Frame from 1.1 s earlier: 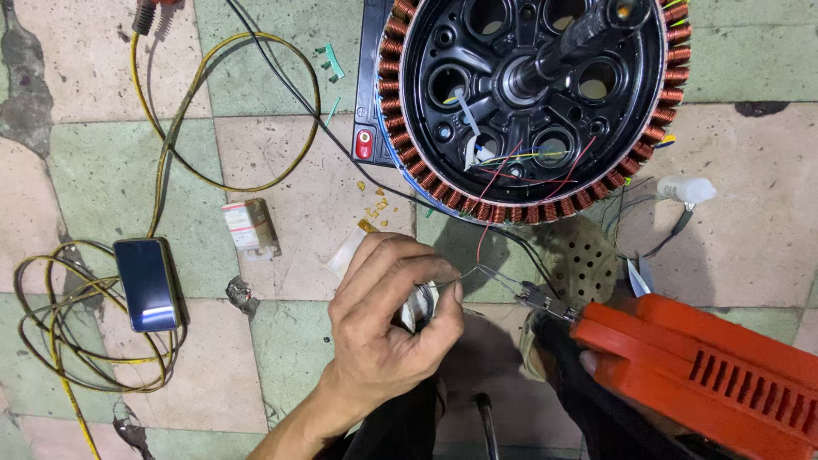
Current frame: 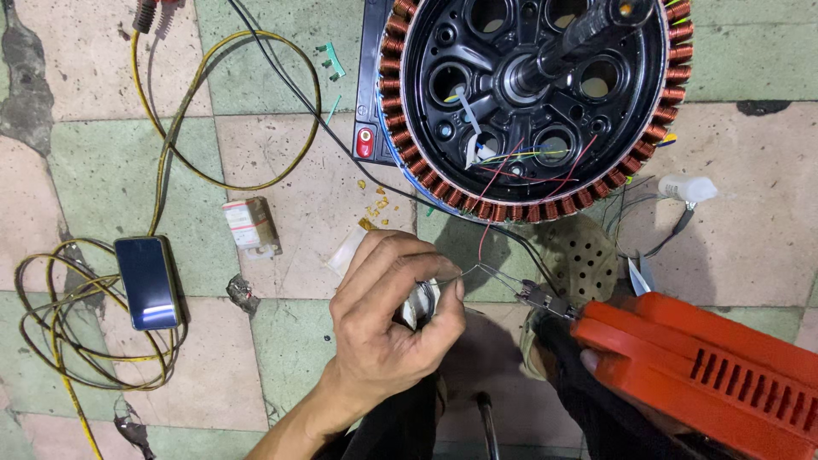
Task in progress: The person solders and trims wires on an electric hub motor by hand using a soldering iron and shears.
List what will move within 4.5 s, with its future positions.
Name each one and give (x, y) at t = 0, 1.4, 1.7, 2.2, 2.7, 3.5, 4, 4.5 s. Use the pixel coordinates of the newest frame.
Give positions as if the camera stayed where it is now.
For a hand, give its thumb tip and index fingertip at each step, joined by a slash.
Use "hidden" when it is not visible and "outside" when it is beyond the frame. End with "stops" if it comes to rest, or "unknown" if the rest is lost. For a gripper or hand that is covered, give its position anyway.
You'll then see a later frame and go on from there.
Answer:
red soldering gun: (697, 371) (697, 370) (698, 371) (699, 371) (708, 369) (691, 377) (709, 384) (749, 351)
spool of solder wire: (421, 303) (420, 304) (422, 305) (425, 304) (414, 318) (489, 350) (488, 365) (429, 347)
left hand: (454, 285)/(447, 271) (456, 285)/(449, 273) (457, 286)/(448, 271) (460, 287)/(452, 271) (448, 312)/(440, 295) (534, 339)/(540, 333) (536, 365)/(538, 355) (474, 354)/(474, 340)
right hand: (616, 347)/(621, 322) (599, 347)/(609, 324) (595, 348)/(606, 323) (589, 347)/(600, 323) (585, 347)/(600, 323) (619, 382)/(637, 360) (583, 367)/(599, 345) (592, 358)/(612, 328)

